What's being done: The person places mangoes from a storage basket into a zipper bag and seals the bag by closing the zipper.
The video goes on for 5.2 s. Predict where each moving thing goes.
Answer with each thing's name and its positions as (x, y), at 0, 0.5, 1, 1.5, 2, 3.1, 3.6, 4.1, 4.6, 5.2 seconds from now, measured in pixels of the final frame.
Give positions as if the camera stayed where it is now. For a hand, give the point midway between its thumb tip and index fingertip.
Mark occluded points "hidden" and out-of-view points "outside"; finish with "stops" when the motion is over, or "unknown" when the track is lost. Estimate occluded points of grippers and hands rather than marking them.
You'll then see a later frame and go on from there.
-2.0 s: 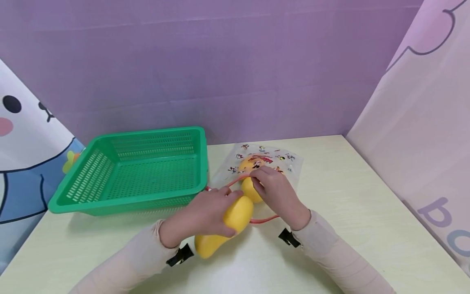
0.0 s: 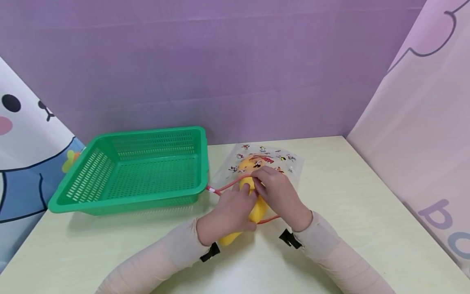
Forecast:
large yellow mango: (245, 216) (247, 213) (249, 210) (251, 208) (252, 206) (254, 201) (256, 198) (256, 195) (254, 192) (254, 190)
small yellow mango: (254, 185) (256, 183) (257, 181) (265, 177) (270, 175) (277, 175) (278, 174) (278, 173) stops
left hand: (255, 212) (257, 210) (259, 206) (260, 204) (260, 203) (262, 204) (263, 204) (262, 199) (261, 196) (262, 193)

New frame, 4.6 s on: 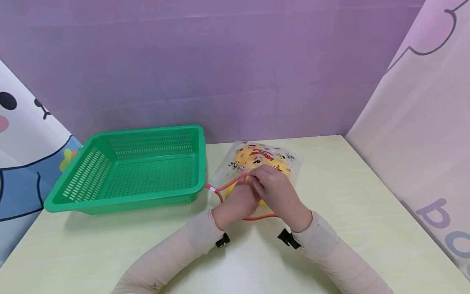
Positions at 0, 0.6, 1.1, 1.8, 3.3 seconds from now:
left hand: (259, 195) (260, 192) (258, 195) (254, 213) unknown
right hand: (249, 179) (249, 179) (252, 177) (259, 171) unknown

